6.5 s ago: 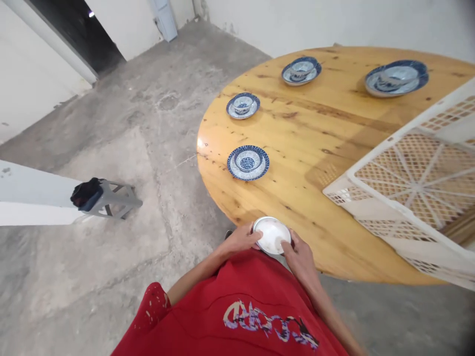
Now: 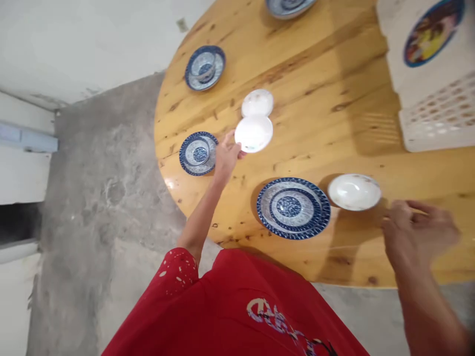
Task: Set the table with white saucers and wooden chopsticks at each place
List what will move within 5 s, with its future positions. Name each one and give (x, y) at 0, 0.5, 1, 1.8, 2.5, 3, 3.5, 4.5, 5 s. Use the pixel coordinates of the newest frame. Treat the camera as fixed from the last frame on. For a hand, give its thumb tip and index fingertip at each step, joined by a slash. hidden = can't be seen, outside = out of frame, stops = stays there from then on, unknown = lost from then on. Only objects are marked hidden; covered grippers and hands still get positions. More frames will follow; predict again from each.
white saucer with green motif: (254, 133) (226, 180) (224, 187) stops
white saucer with faint floral pattern: (258, 103) (258, 103) (258, 103) (260, 107) (261, 109) hidden hidden (241, 272) (207, 269)
left hand: (241, 141)/(238, 132) (217, 189)/(216, 178) (213, 193)/(215, 183) (214, 192)/(217, 182) (215, 193)/(218, 183) (214, 193)/(218, 184) (201, 192)/(203, 184) (236, 272)/(246, 262) (200, 272)/(210, 265)

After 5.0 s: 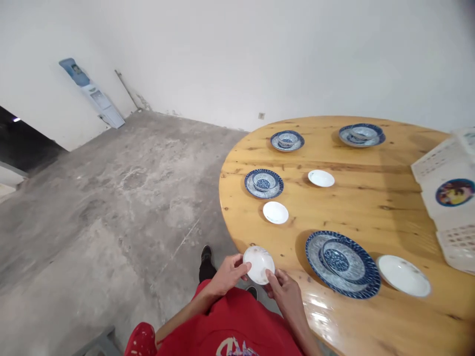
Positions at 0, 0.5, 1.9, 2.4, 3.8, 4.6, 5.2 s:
white saucer with faint floral pattern: (258, 265) (188, 216) (234, 152) (270, 153) (276, 157) (276, 157) (279, 153)
left hand: (252, 263)/(251, 269) (182, 214)/(186, 222) (230, 149)/(226, 153) (267, 147)/(267, 152) (275, 147)/(272, 154) (276, 146)/(274, 152) (275, 147)/(270, 150)
right hand: (264, 268)/(270, 284) (194, 217)/(199, 224) (237, 155)/(235, 161) (266, 155)/(265, 161) (273, 155)/(270, 161) stops

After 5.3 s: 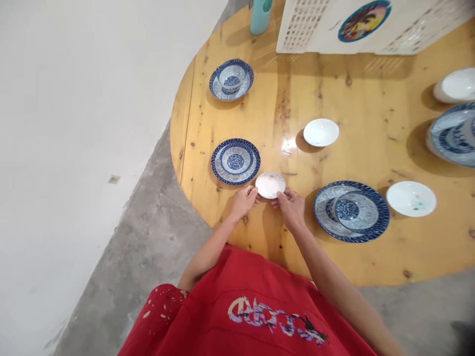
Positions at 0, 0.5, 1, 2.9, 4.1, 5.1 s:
white saucer with green motif: (321, 133) (321, 133) (321, 133) (299, 154) (215, 232) (153, 177)
left hand: (257, 188)/(259, 196) (256, 189)/(258, 194) (256, 190)/(258, 194) (269, 177)/(273, 178) (206, 233)/(206, 236) (144, 176)/(148, 182)
right hand: (275, 189)/(277, 192) (276, 191)/(276, 193) (277, 191)/(277, 192) (302, 164)/(309, 165) (223, 230)/(225, 227) (159, 176)/(167, 177)

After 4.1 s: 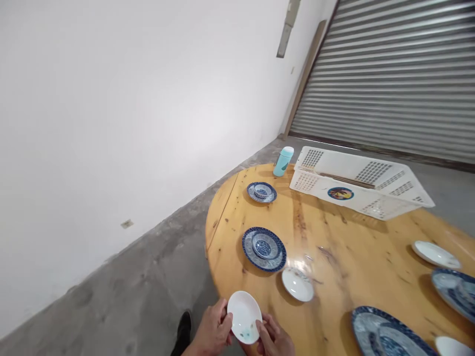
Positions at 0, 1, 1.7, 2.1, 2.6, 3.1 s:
white saucer with green motif: (244, 316) (193, 224) (233, 204) (249, 200) (256, 202) (259, 202)
left hand: (234, 312)/(230, 320) (189, 225)/(187, 232) (228, 207)/(226, 210) (246, 204)/(244, 208) (253, 205)/(252, 210) (255, 206)/(256, 211)
right hand: (254, 317)/(251, 319) (201, 230)/(201, 235) (236, 215)/(237, 220) (248, 214)/(251, 219) (253, 215)/(257, 220) (257, 215)/(261, 220)

